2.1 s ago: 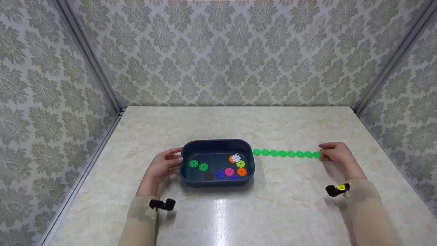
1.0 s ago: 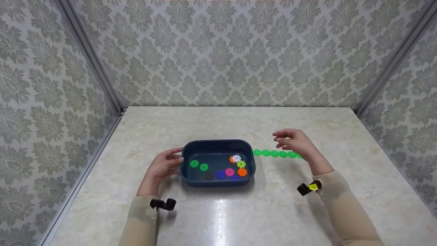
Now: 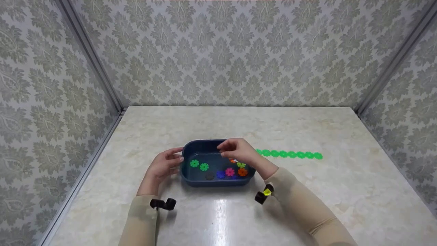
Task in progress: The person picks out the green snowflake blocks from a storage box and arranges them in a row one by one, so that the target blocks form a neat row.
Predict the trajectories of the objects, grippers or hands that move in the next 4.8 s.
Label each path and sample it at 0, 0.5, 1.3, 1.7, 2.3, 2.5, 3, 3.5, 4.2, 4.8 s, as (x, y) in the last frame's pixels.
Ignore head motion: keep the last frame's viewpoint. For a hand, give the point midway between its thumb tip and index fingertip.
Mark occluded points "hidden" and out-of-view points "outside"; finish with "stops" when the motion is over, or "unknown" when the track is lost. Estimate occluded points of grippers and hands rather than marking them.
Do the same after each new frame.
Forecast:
green snowflake block: (204, 167) (204, 167) (204, 167) (204, 166) (204, 166) (207, 163) (225, 156) (250, 150) (285, 147) (309, 145)
right hand: (216, 150) (202, 158) (200, 165) (201, 165) (202, 163) (206, 160) (222, 152) (247, 147) (282, 143) (308, 141)

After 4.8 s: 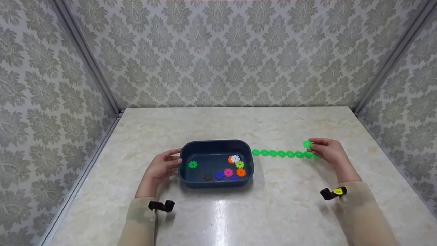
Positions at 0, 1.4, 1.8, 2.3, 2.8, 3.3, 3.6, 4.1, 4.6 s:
green snowflake block: (307, 144) (325, 156) stops
right hand: (306, 140) (325, 149) (323, 147) (306, 140) (281, 138) (257, 138) (238, 142) (208, 150) (192, 157)

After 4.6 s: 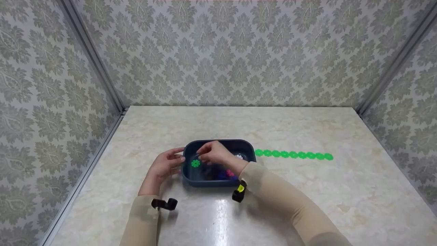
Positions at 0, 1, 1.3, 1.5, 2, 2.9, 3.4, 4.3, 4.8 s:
green snowflake block: (195, 163) (195, 166) (195, 166) (196, 166) (199, 168) (218, 157) (234, 152) (275, 148) (296, 147)
right hand: (195, 156) (190, 163) (191, 164) (192, 165) (196, 165) (216, 155) (233, 150) (273, 145) (294, 144)

